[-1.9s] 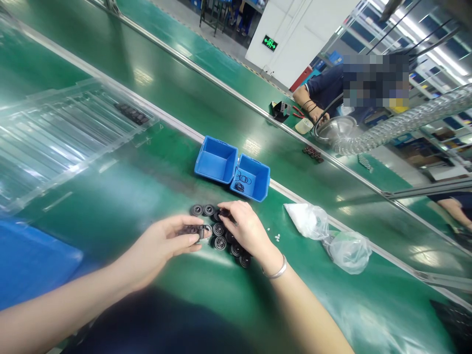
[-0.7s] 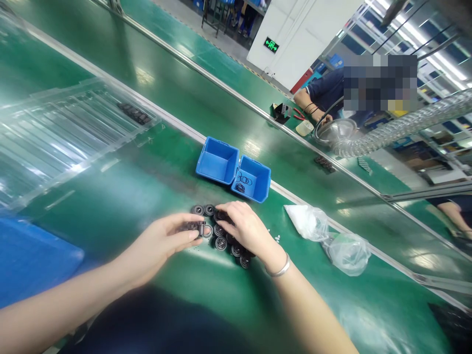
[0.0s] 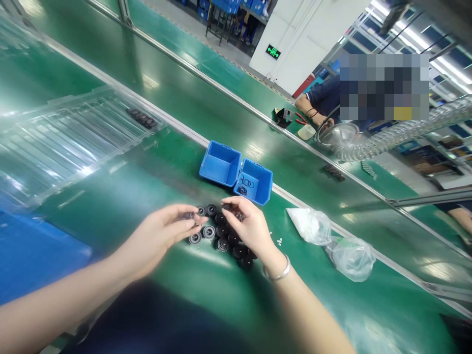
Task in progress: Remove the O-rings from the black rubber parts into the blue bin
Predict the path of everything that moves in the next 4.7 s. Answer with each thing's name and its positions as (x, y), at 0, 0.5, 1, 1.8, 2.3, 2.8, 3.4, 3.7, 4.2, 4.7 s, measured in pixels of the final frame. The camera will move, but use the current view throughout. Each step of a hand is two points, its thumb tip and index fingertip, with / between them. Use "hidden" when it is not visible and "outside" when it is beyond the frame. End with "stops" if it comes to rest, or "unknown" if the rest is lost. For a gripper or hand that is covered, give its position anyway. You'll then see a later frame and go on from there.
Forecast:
small handful of black rubber parts: (190, 216) (181, 216) (185, 232) (176, 209) (176, 210) (173, 209) (175, 209) (175, 209) (179, 213) (188, 228)
left hand: (196, 218)/(197, 213) (183, 214)/(187, 206) (196, 243)/(199, 217) (181, 211)/(184, 202) (185, 215)/(185, 202) (183, 213)/(184, 202) (184, 213)/(185, 203) (184, 214)/(185, 203) (185, 219)/(188, 204) (191, 229)/(197, 220)
right hand: (224, 211)/(222, 204) (212, 212)/(207, 203) (187, 241)/(190, 223) (202, 213)/(193, 205) (200, 213)/(193, 206) (203, 210)/(196, 201) (201, 211)/(194, 204) (200, 213)/(193, 205) (186, 234)/(188, 205) (187, 246)/(190, 221)

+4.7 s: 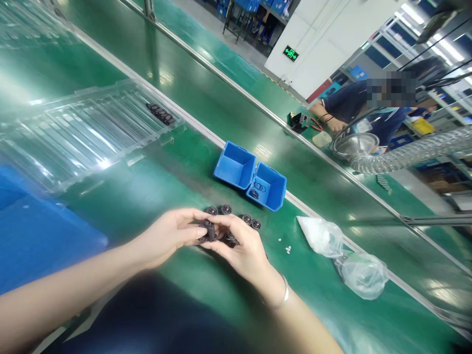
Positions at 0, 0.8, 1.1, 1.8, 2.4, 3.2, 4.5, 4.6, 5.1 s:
small handful of black rubber parts: (205, 229) (197, 214) (198, 214) (198, 216) (197, 216) (202, 231) (203, 217) (204, 222) (194, 208)
left hand: (209, 231)/(214, 222) (204, 218)/(206, 208) (204, 219)/(205, 208) (205, 224)/(206, 211) (205, 225)/(205, 211) (206, 239)/(213, 216) (203, 218)/(203, 209) (204, 223)/(206, 215) (201, 212)/(198, 206)
right hand: (203, 247)/(208, 222) (225, 238)/(215, 230) (225, 239)/(217, 230) (222, 235)/(221, 229) (224, 235)/(221, 230) (202, 240)/(206, 224) (209, 232)/(216, 207) (203, 237)/(210, 211) (213, 243)/(205, 236)

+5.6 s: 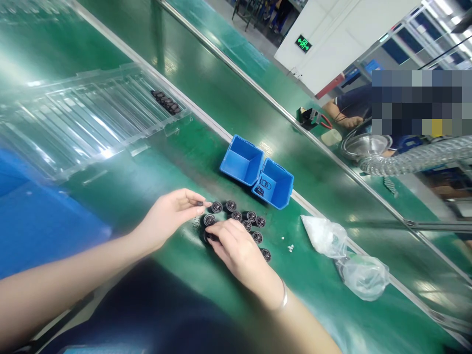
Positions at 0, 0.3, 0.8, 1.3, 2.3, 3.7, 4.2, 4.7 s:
cluster of round black housings: (236, 222) (236, 222) (252, 237) (250, 239) (284, 273) hidden hidden hidden
clear ribbed plastic tray: (94, 121) (94, 121) (94, 121) (94, 121) (94, 121) (94, 121) (94, 121) (90, 139)
left hand: (207, 210)/(204, 202) (206, 208)/(203, 201) (190, 176)/(190, 174) (166, 112)/(161, 106) (241, 270)/(271, 237) outside (250, 207)/(260, 183) (129, 182)/(133, 174)
right hand: (213, 242)/(206, 233) (217, 242)/(216, 224) (241, 261)/(261, 226) (239, 253)/(250, 225) (244, 274)/(261, 238) outside unknown

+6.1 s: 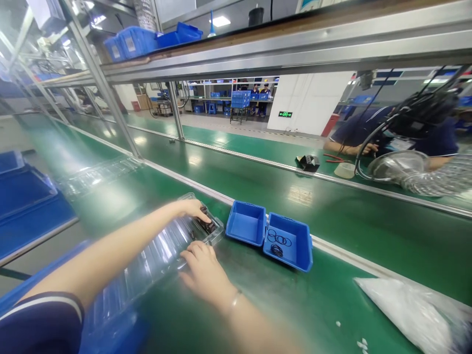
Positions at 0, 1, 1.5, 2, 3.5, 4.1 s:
bunch of black rubber parts with O-rings: (206, 221) (154, 280) (174, 300) (196, 321) (191, 298) (199, 307)
empty blue bin: (246, 223) (236, 220) (257, 188) (321, 211) (234, 272) (234, 272)
left hand: (210, 212)/(209, 211) (162, 288)/(171, 269) unknown
right hand: (180, 276)/(181, 257) (229, 224)/(228, 218) (272, 193)/(272, 201) (335, 200)/(331, 202) (207, 320)/(206, 294) (221, 325)/(210, 296)

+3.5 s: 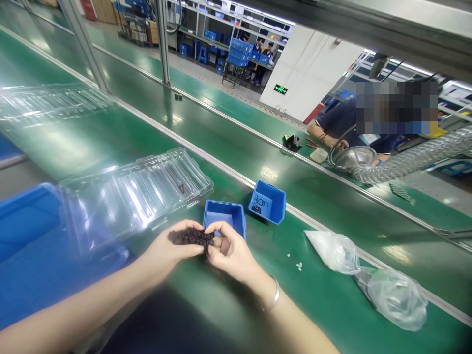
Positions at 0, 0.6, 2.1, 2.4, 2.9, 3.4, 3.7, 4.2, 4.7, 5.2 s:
bunch of black rubber parts with O-rings: (192, 238) (202, 243) (208, 244) (215, 249) (220, 253) (221, 253) (221, 254) (221, 253) (217, 253) (208, 258)
left hand: (202, 247)/(201, 231) (202, 251)/(208, 226) (211, 251)/(220, 223) (210, 224)/(222, 232) (212, 232)/(227, 242) (211, 231)/(227, 249) (212, 231)/(226, 251) (213, 233)/(226, 248) (209, 235)/(219, 241) (216, 263)/(213, 253)
right hand: (207, 252)/(207, 235) (220, 255)/(214, 235) (228, 257)/(222, 236) (233, 243)/(224, 244) (235, 243)/(232, 265) (235, 244)/(233, 270) (235, 245)/(230, 268) (236, 246)/(230, 266) (233, 253)/(226, 253) (221, 252)/(217, 246)

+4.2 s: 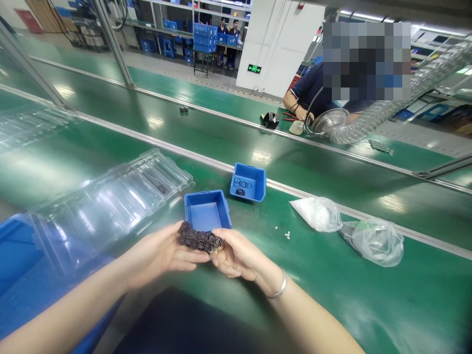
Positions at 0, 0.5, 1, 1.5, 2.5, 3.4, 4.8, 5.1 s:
bunch of black rubber parts with O-rings: (200, 239) (194, 240) (186, 246) (180, 236) (181, 231) (181, 229) (178, 228) (184, 233)
left hand: (188, 222)/(206, 234) (184, 225)/(195, 229) (191, 249)/(190, 240) (187, 241)/(186, 229) (181, 236)/(181, 221) (178, 237)/(180, 221) stops
right hand: (213, 229)/(211, 249) (208, 235)/(204, 238) (198, 238)/(196, 234) (190, 246)/(192, 229) (187, 243)/(183, 219) (183, 233)/(184, 217) (188, 228)/(190, 221) (182, 240)/(178, 221)

